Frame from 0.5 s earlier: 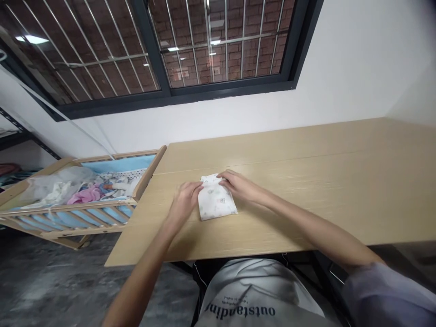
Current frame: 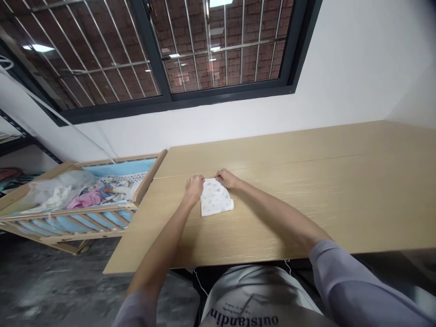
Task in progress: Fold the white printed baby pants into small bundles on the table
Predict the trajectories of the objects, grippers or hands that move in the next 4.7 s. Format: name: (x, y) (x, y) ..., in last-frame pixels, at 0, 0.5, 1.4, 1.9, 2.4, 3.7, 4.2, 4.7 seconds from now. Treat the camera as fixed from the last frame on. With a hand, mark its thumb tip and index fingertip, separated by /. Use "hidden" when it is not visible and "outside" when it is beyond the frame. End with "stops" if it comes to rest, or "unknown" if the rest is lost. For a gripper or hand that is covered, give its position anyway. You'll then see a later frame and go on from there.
white printed baby pants: (215, 197) (214, 194) (215, 198) (220, 205) (226, 206) (225, 205) (222, 194) (224, 205)
left hand: (203, 180)/(205, 182) (221, 226)/(215, 217) (207, 218)/(210, 216) (209, 224)/(210, 227) (209, 199)/(211, 201) (223, 218)/(217, 199) (210, 197)/(210, 195) (216, 213)/(212, 216)
right hand: (218, 178)/(217, 180) (203, 214)/(193, 203) (215, 192)/(213, 187) (240, 218)/(237, 220) (236, 195)/(236, 200) (232, 218)/(227, 195) (235, 189)/(230, 182) (225, 193)/(223, 187)

